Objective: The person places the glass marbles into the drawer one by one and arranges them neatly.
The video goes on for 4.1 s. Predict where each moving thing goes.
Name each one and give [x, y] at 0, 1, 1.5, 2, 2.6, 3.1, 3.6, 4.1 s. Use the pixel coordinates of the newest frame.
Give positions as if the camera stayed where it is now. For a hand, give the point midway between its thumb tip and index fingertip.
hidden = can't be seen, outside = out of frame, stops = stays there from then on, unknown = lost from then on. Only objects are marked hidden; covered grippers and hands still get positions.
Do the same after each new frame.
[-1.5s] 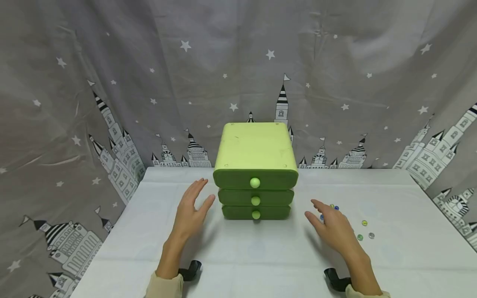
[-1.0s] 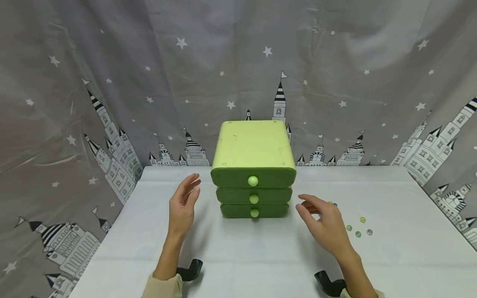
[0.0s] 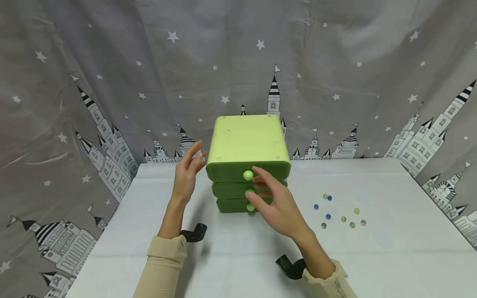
green plastic drawer with round knob: [248, 172] [248, 172] [248, 172] [248, 172] [249, 179] [250, 185] [249, 191] [248, 194]
left hand: [194, 148] [210, 141] stops
right hand: [242, 181] [237, 177] [235, 178] [236, 178] [238, 187] [239, 200] [237, 213] [239, 219]

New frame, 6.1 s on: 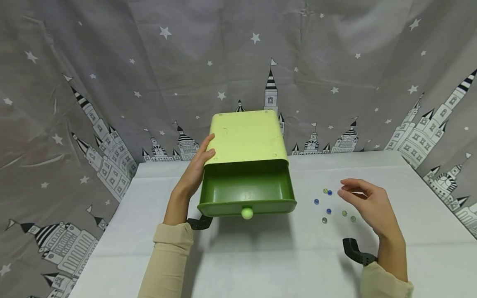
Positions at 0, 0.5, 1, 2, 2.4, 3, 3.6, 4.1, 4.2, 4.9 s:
yellow-green glass marble: hidden hidden hidden [358, 205] [358, 204] [357, 205] [356, 204] [354, 197] [353, 196] [345, 190]
right hand: [330, 187] [345, 191] [348, 198] [348, 204] [348, 205] [348, 205] [347, 204] [344, 197] [343, 195] [335, 189]

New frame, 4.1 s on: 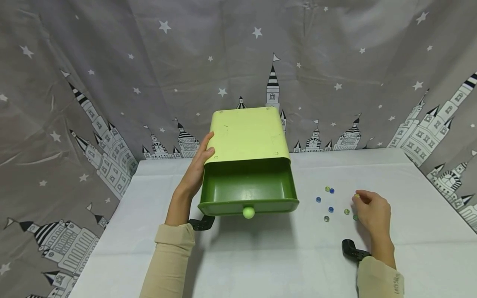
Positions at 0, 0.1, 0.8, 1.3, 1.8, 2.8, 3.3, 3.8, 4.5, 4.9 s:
yellow-green glass marble: [357, 195] [356, 195] [348, 189] [345, 183] [324, 180] [286, 187] [285, 186] hidden hidden hidden
right hand: [347, 195] [346, 194] [337, 188] [334, 182] [313, 180] [273, 187] [273, 186] [273, 187] [274, 188] [283, 185]

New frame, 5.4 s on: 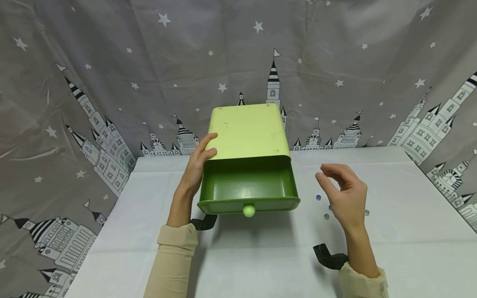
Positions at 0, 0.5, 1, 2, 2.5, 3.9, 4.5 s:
right hand: [310, 172] [319, 173] [321, 178] [325, 188] stops

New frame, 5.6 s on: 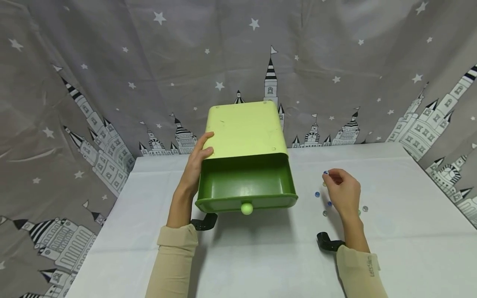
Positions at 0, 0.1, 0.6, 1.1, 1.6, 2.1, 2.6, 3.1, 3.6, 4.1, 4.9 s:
blue glass marble: [326, 173] [327, 172] [330, 165] [330, 159] [330, 158] [298, 169] [280, 178] hidden hidden hidden hidden
right hand: [317, 173] [318, 172] [322, 166] [322, 161] [320, 160] [289, 171] [271, 181] unknown

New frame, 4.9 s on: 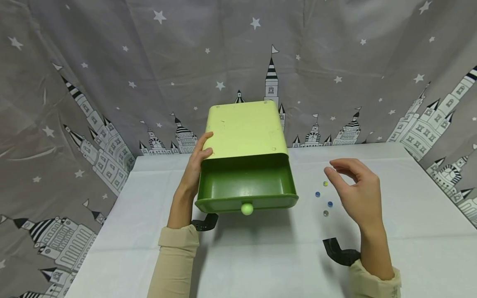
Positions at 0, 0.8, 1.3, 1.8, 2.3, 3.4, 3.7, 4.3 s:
right hand: [318, 167] [314, 169] [310, 175] [309, 180] [308, 186] [309, 193] stops

